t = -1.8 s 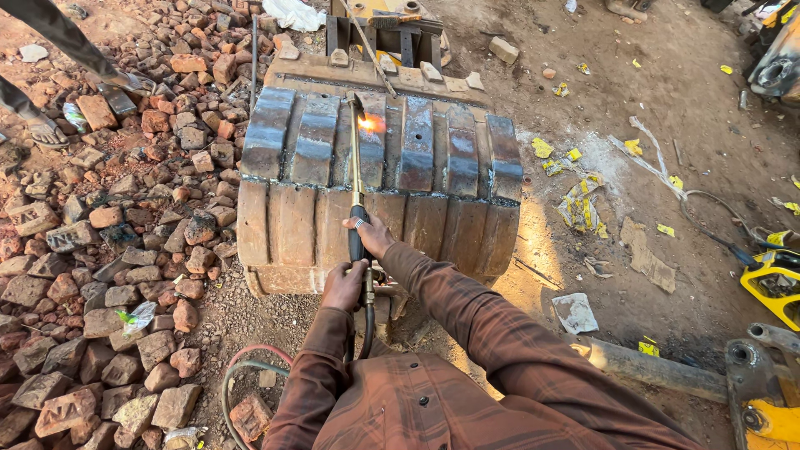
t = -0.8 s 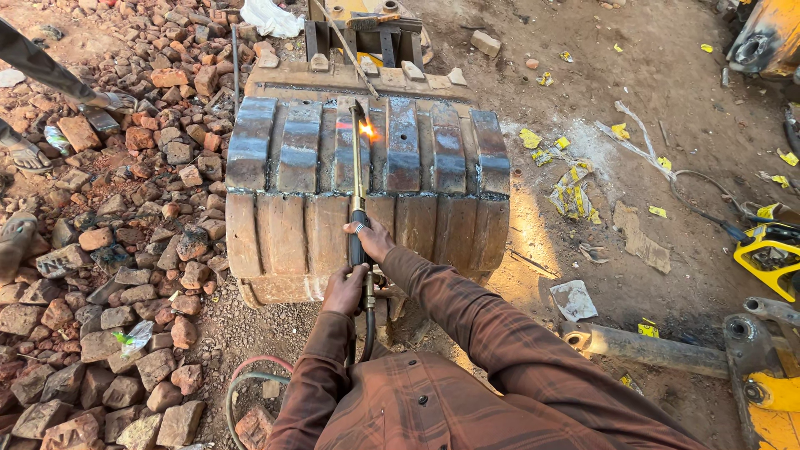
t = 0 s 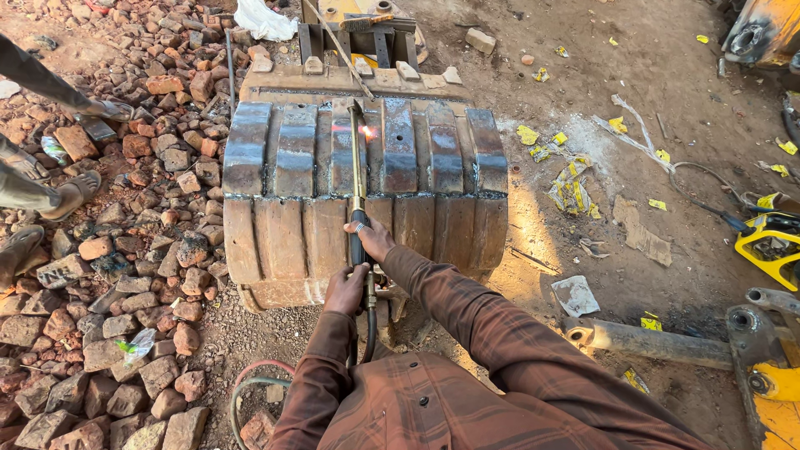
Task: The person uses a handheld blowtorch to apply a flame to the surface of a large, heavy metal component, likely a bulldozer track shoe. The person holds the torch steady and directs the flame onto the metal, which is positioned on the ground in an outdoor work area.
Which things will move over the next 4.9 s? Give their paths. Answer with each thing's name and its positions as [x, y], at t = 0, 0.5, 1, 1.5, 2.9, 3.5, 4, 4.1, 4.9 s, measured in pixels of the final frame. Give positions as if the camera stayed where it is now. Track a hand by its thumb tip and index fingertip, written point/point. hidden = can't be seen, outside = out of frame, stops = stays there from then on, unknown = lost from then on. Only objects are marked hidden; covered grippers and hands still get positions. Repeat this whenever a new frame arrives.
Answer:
brass gas blowtorch with black handle: [358, 202] [357, 202] [356, 203] [350, 204] [336, 202] [336, 203] [343, 203] [345, 203] [356, 204]
right hand: [349, 228]/[353, 224] [347, 228]/[350, 224] [346, 228]/[350, 225] [341, 228]/[346, 226] [329, 227]/[336, 226] [329, 228]/[335, 227] [334, 228]/[339, 225] [336, 228]/[342, 226] [347, 228]/[350, 224]

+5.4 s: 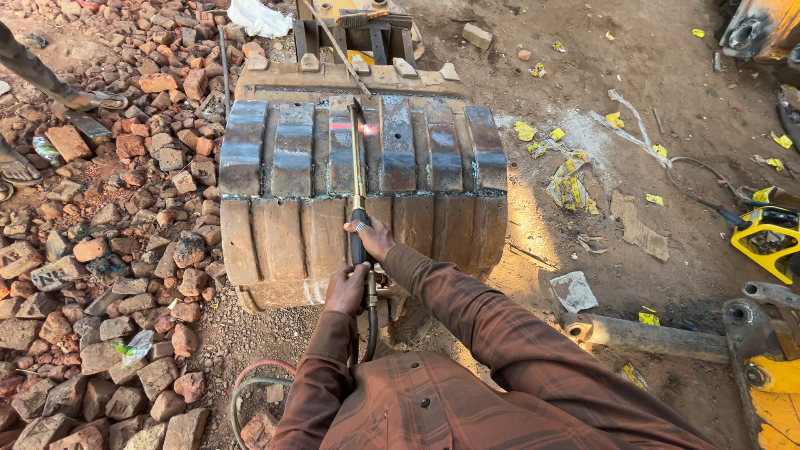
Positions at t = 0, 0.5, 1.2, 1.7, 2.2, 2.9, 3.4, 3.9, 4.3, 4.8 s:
brass gas blowtorch with black handle: [358, 201] [355, 201] [348, 202] [339, 202] [333, 202] [331, 201] [333, 202] [336, 204] [337, 203] [345, 204]
left hand: [365, 262]/[365, 273] [363, 261]/[364, 271] [358, 262]/[359, 271] [351, 262]/[353, 275] [346, 262]/[347, 275] [346, 261]/[348, 274] [347, 262]/[349, 275] [348, 264]/[349, 277] [348, 264]/[349, 275] [356, 265]/[357, 278]
right hand: [348, 225]/[353, 223] [346, 226]/[349, 222] [340, 226]/[344, 225] [331, 226]/[334, 224] [326, 226]/[331, 225] [324, 226]/[331, 224] [325, 227]/[332, 227] [328, 228]/[332, 227] [327, 229]/[332, 226] [336, 228]/[342, 227]

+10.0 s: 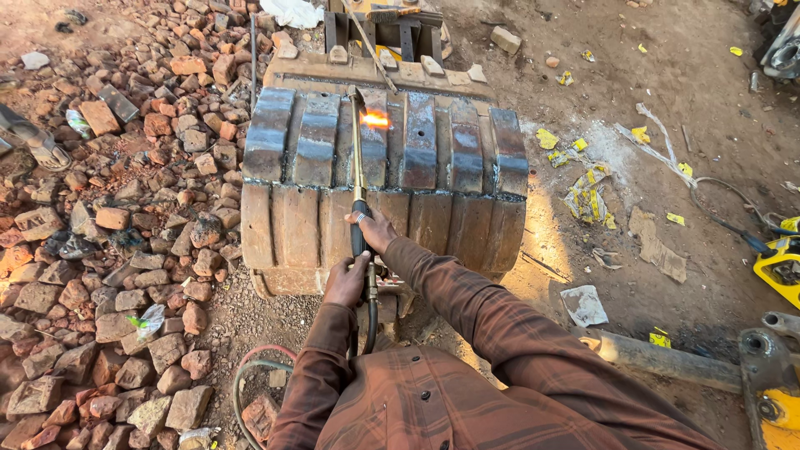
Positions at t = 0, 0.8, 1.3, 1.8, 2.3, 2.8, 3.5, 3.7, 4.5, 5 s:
brass gas blowtorch with black handle: [359, 193] [351, 192] [350, 193] [351, 192] [355, 194] [364, 194] [374, 196] [375, 197] [365, 198] [355, 195]

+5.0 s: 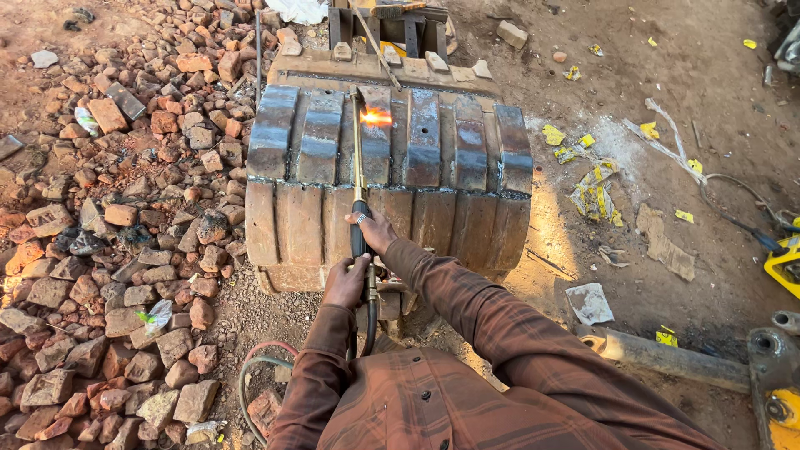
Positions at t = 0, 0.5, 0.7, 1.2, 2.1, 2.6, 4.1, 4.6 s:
brass gas blowtorch with black handle: [359, 193] [352, 195] [352, 194] [355, 194] [374, 197] [375, 197] [352, 193] [353, 191]
right hand: [349, 216]/[350, 218] [344, 218]/[348, 219] [342, 218]/[347, 219] [345, 218]/[350, 218] [362, 220]/[367, 220] [364, 222]/[367, 220] [342, 217]/[348, 216] [343, 215]/[349, 214]

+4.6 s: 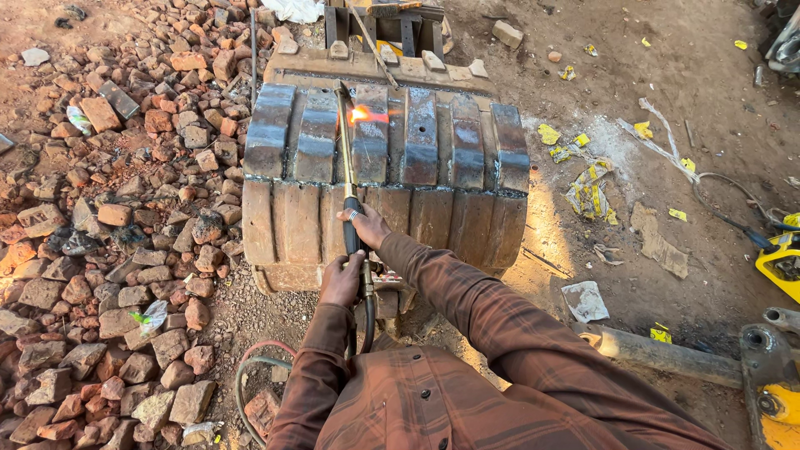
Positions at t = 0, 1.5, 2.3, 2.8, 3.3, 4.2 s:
brass gas blowtorch with black handle: [350, 190] [364, 194] [374, 194] [377, 193] [373, 193] [368, 191]
left hand: [361, 250]/[359, 264] [372, 255]/[371, 269] [377, 256]/[376, 270] [380, 255]/[377, 267] [378, 254]/[374, 265] [374, 251]/[370, 260]
right hand: [340, 213]/[346, 212] [353, 218]/[359, 217] [363, 220]/[370, 212] [365, 216]/[370, 213] [362, 216]/[366, 213] [357, 214]/[362, 213]

